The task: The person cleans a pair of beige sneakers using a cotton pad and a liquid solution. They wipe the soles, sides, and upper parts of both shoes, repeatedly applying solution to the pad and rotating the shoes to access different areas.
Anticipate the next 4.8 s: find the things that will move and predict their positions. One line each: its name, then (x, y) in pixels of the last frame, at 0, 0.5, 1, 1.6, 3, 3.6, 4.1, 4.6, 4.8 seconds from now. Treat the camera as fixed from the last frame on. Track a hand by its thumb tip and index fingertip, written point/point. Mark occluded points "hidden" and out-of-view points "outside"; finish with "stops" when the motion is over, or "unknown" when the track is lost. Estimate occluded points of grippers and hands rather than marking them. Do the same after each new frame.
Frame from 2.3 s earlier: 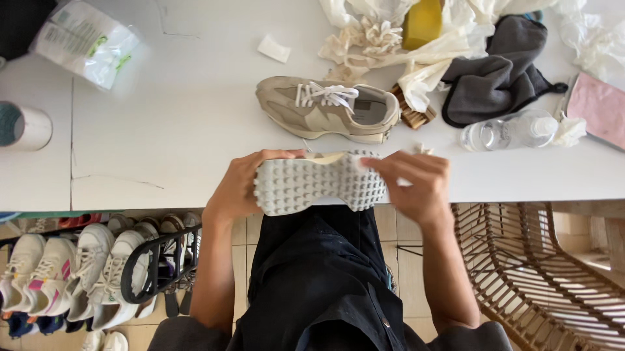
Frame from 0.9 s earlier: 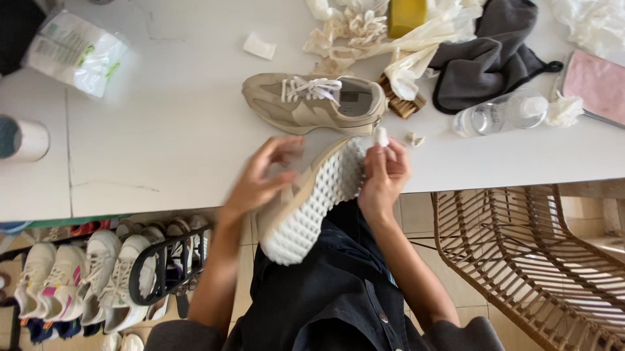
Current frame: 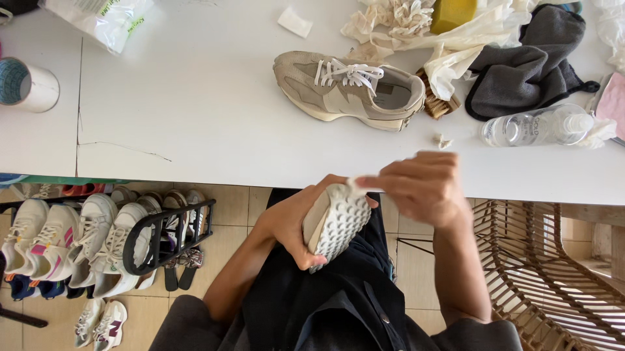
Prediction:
beige sneaker: (335, 222) (321, 200) (306, 206) (312, 197) (322, 202) (320, 203) (325, 184) stops
white cotton pad: (355, 185) (394, 179) (358, 148) (359, 141) (374, 154) (348, 158) (347, 162) (351, 176) (345, 174)
left hand: (333, 265)/(365, 187) (351, 231)/(344, 139) (335, 141)/(353, 138) (353, 142)/(357, 138) (355, 192)/(346, 154) (354, 197)/(350, 159) (337, 148)/(325, 122) (341, 142)/(327, 116) (323, 137)/(310, 115)
right hand: (383, 178)/(365, 187) (392, 175)/(391, 174) (365, 154)/(363, 145) (375, 151)/(369, 144) (369, 165)/(375, 154) (354, 161)/(349, 165) (349, 163)/(347, 169) (356, 176)/(353, 179) (350, 172)/(344, 177)

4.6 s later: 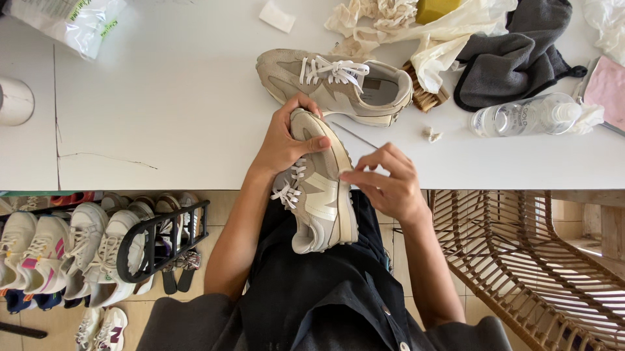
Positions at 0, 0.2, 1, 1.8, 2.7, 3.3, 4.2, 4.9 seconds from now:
beige sneaker: (318, 185) (313, 187) (294, 174) (296, 175) (305, 181) (324, 167) (302, 188) (299, 189)
white cotton pad: (343, 176) (336, 175) (328, 197) (348, 223) (394, 166) (393, 173) (321, 139) (316, 133)
left hand: (330, 143)/(315, 117) (312, 139)/(298, 116) (268, 117)/(256, 106) (273, 116)/(258, 108) (326, 234)/(312, 227) (323, 192)/(308, 175) (311, 151)/(290, 157) (314, 148)/(296, 166)
right hand: (347, 176)/(344, 179) (341, 173)/(336, 179) (333, 197)/(327, 198) (355, 225)/(352, 228) (406, 166)/(400, 166) (405, 173)/(398, 170) (325, 138)/(321, 142) (320, 128)/(319, 134)

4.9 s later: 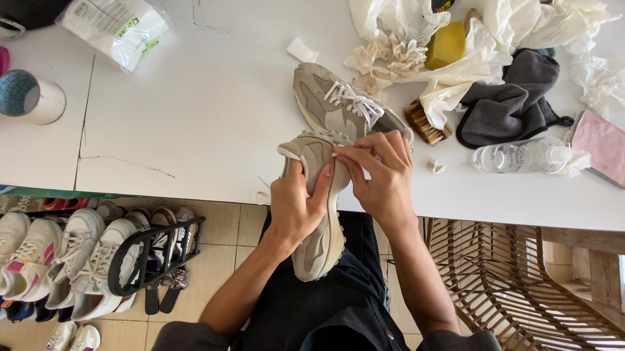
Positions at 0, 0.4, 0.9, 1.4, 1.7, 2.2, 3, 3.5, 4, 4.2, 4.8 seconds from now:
beige sneaker: (314, 203) (316, 202) (309, 196) (310, 198) (311, 195) (305, 193) (311, 195) (312, 196) (309, 194) (309, 194) (294, 178)
white cotton pad: (336, 152) (336, 160) (326, 187) (326, 177) (326, 176) (322, 199) (331, 202) (342, 241) (348, 253) (347, 264) (379, 214)
left hand: (332, 166)/(313, 181) (326, 163)/(314, 174) (306, 160)/(298, 168) (308, 163)/(297, 168) (308, 164)/(297, 169) (313, 162)/(292, 159) (322, 165)/(296, 167) (324, 162)/(296, 164) (317, 160)/(291, 162) (315, 162)/(290, 164) (325, 202)/(327, 190)
right hand: (341, 148)/(339, 153) (341, 159)/(336, 162) (330, 183)/(329, 188) (330, 175)/(325, 179) (332, 173)/(327, 177) (323, 202)/(323, 202) (329, 207)/(329, 206) (345, 238)/(342, 243) (347, 251)/(344, 258) (346, 261)/(341, 268) (387, 213)/(381, 207)

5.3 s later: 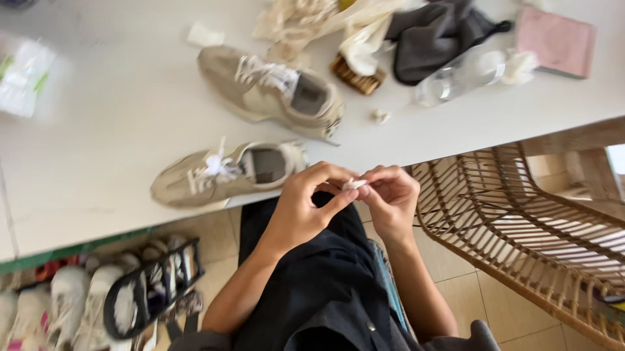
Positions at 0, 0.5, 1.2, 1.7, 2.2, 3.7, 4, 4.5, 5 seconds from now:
white cotton pad: (353, 184) (397, 155) (394, 147) (383, 159) (381, 188) (332, 192) (332, 193) (317, 199) (306, 208)
clear plastic bottle: (461, 78) (461, 78) (452, 150) (416, 160) (451, 111) stops
thin metal pick: (330, 142) (330, 142) (330, 142) (330, 142) (330, 142) (363, 173) (359, 176) (329, 201) (315, 205)
left hand: (363, 192)/(361, 177) (401, 162)/(401, 151) (404, 152)/(399, 141) (398, 163)/(390, 154) (386, 192)/(384, 185) (323, 190)/(330, 189) (327, 201)/(326, 191) (316, 202)/(313, 188) (301, 212)/(304, 202)
right hand: (356, 187)/(366, 178) (429, 84)/(515, 55) (435, 153)/(431, 136) (411, 166)/(423, 143) (426, 114)/(494, 86) (338, 194)/(340, 190) (330, 199)/(334, 193) (337, 198)/(324, 196) (327, 203)/(316, 206)

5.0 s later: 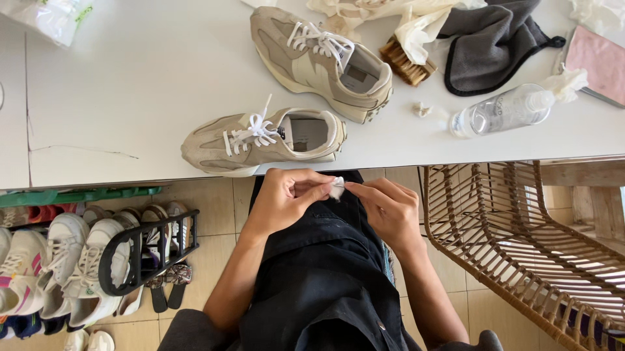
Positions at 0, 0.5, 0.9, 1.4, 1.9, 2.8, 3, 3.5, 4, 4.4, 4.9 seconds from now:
beige sneaker: (264, 141) (264, 141) (264, 141) (264, 141) (266, 160) (304, 180) (305, 178) (301, 176) (298, 178) (298, 175) (299, 173)
white cotton pad: (336, 187) (331, 188) (336, 202) (351, 184) (351, 166) (319, 161) (320, 142) (315, 143) (317, 168) (319, 159) (323, 162)
thin metal pick: (344, 186) (351, 198) (357, 191) (364, 183) (370, 175) hidden hidden hidden hidden hidden hidden
left hand: (331, 190)/(335, 181) (331, 196)/(329, 185) (338, 204)/(337, 197) (340, 179)/(329, 143) (270, 111)/(257, 128) (314, 150)/(296, 166) (314, 158)/(300, 168) (309, 141)/(293, 150) (296, 145)/(283, 149) (300, 144)/(285, 145) (304, 136)/(288, 147)
right hand: (359, 186)/(346, 187) (321, 204)/(329, 184) (342, 195)/(335, 204) (348, 184)/(351, 181) (348, 164)/(348, 161) (335, 156)/(321, 161) (336, 138)/(320, 143) (326, 141)/(316, 144) (329, 163)/(318, 168) (336, 156)/(318, 160) (342, 161)/(322, 162)

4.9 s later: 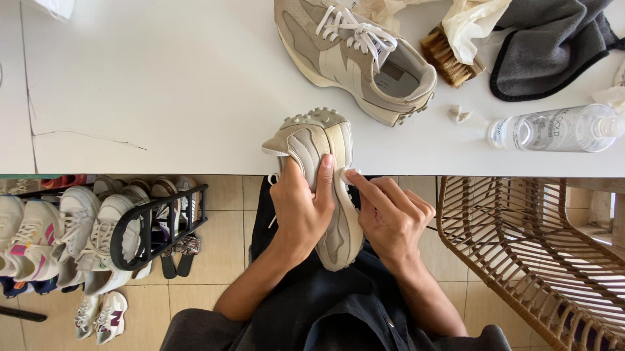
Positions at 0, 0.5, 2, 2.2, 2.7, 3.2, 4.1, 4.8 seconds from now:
beige sneaker: (322, 187) (322, 186) (319, 189) (320, 190) (319, 185) (319, 187) (310, 185) (322, 171)
white cotton pad: (349, 175) (350, 175) (367, 176) (352, 181) (342, 178) (341, 199) (332, 193) (358, 224)
left hand: (331, 149)/(312, 159) (337, 153)/(317, 164) (325, 161)/(306, 159) (325, 159)/(306, 158) (334, 156)/(307, 151) (340, 158)/(316, 150) (324, 161)/(300, 150) (340, 124)/(312, 115)
right hand: (369, 175)/(348, 176) (372, 174)/(349, 175) (373, 178)/(368, 169) (361, 181)/(352, 179) (358, 178)/(343, 183) (350, 195)/(338, 202) (341, 190)/(330, 193) (382, 215)/(356, 227)

